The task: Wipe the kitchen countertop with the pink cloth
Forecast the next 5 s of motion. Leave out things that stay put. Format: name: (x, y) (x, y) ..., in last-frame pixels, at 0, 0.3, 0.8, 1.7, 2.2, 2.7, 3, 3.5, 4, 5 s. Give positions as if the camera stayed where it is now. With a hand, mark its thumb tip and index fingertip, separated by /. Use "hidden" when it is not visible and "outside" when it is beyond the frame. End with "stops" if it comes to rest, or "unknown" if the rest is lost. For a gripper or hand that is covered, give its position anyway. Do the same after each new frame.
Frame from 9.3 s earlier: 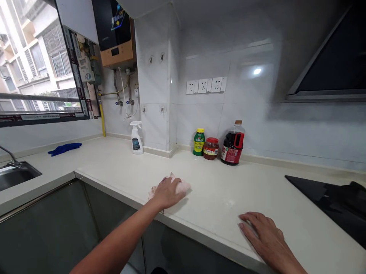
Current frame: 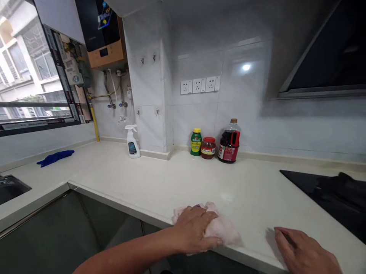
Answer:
pink cloth: (210, 223) (180, 220) (160, 210) outside outside outside outside (284, 235) (249, 228) outside
left hand: (222, 248)/(217, 218) (184, 239)/(184, 214) (143, 228)/(149, 207) (194, 213)/(196, 206) (206, 212)/(203, 205) (208, 216)/(205, 205) (206, 215)/(204, 205) (206, 213)/(205, 206) (237, 226)/(244, 220) (241, 223)/(242, 216)

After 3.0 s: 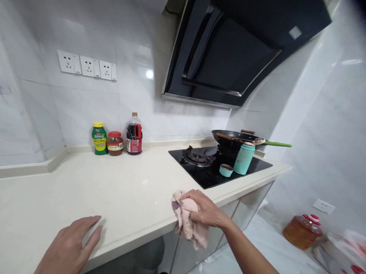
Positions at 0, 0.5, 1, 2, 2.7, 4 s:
pink cloth: (189, 218) (165, 206) (142, 218) (210, 217) (196, 224) (147, 208)
left hand: (99, 234)/(100, 221) (97, 232)/(100, 223) (129, 225)/(136, 214) (130, 222)/(134, 211) (180, 200)/(181, 204) (119, 200)/(111, 200)
right hand: (194, 215)/(183, 201) (167, 192)/(172, 175) (141, 214)/(142, 191) (219, 190)/(215, 200) (219, 206)/(208, 202) (171, 172)/(171, 174)

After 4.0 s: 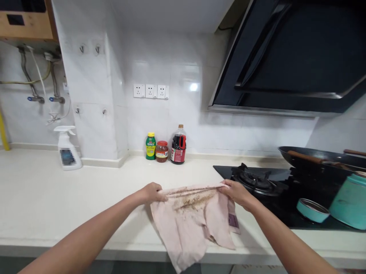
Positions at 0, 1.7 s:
left hand: (167, 202)/(160, 200) (195, 183)/(193, 180)
right hand: (220, 188)/(220, 190) (235, 214)/(231, 214)

